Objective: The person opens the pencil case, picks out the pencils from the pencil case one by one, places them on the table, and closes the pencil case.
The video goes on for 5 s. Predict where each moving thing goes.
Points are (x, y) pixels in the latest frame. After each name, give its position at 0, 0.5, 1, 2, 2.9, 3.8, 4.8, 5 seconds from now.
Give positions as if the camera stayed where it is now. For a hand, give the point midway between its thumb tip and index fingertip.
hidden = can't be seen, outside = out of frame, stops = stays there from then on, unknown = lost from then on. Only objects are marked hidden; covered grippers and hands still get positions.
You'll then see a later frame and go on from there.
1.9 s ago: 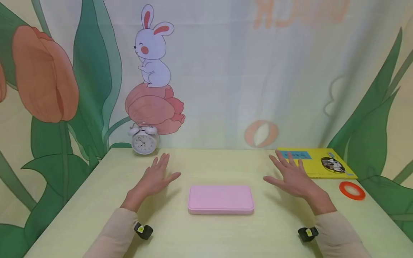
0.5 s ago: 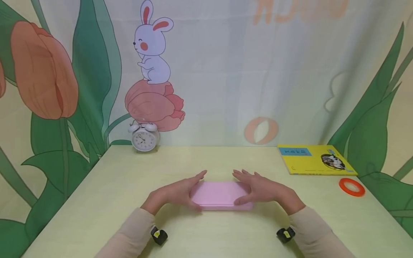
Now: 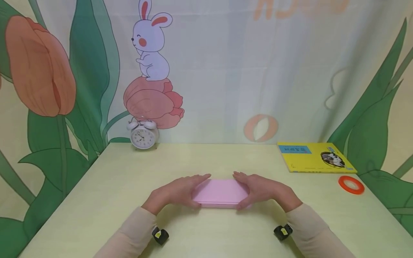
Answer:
left hand: (206, 185) (207, 186) (207, 186) (203, 191) (196, 180) (191, 174) (198, 188) (198, 187)
right hand: (232, 185) (232, 186) (233, 186) (233, 188) (234, 179) (238, 167) (242, 179) (242, 183)

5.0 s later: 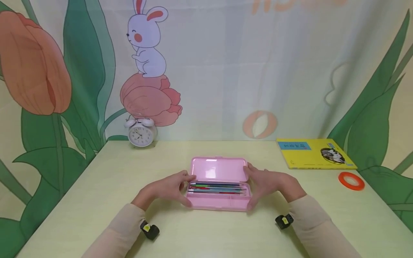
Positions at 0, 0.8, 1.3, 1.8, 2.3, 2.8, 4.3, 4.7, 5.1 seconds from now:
dark blue pencil: (218, 183) (218, 183) (218, 183) (218, 183) (219, 181) (247, 178) (275, 183) stops
right hand: (241, 180) (239, 171) (229, 179) (221, 179) (222, 177) (245, 176) (271, 179) stops

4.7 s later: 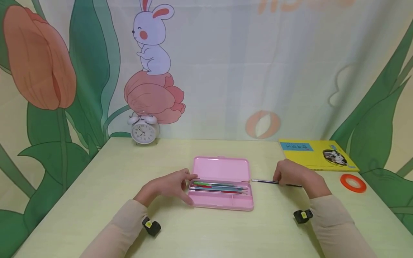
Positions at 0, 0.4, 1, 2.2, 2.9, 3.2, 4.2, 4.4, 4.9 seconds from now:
teal pencil: (219, 188) (219, 188) (219, 188) (219, 188) (219, 188) (219, 185) (224, 183) (230, 181) (250, 182)
right hand: (271, 179) (272, 180) (271, 181) (226, 184) (223, 183) (223, 183) (227, 180) (232, 178) (248, 179)

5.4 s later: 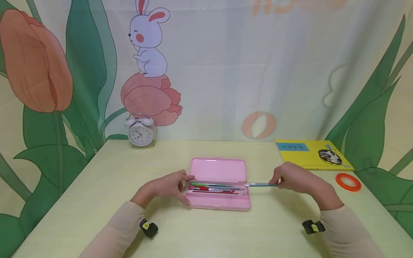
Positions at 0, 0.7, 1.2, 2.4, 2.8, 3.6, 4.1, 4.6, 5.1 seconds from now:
teal pencil: (272, 185) (281, 192) (281, 193) (277, 188) stops
right hand: (267, 182) (278, 189) (278, 189) (272, 184) stops

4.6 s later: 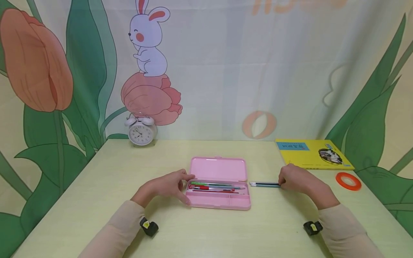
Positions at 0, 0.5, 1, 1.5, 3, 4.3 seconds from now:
red pencil: (216, 191) (216, 191) (216, 191) (216, 191) (217, 187) (239, 189)
right hand: (274, 183) (274, 183) (263, 175) (234, 180) (219, 185) (232, 185)

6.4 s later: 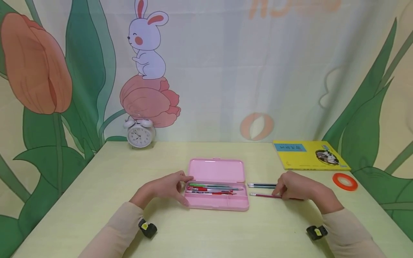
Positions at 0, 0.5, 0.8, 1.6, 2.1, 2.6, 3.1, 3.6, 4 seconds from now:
red pencil: (279, 197) (276, 195) (274, 194) (275, 190) (274, 190) (274, 189) (274, 189) (270, 188) (270, 188)
right hand: (270, 192) (269, 191) (270, 189) (273, 186) (271, 187) (271, 186) (271, 186) (256, 183) (234, 181)

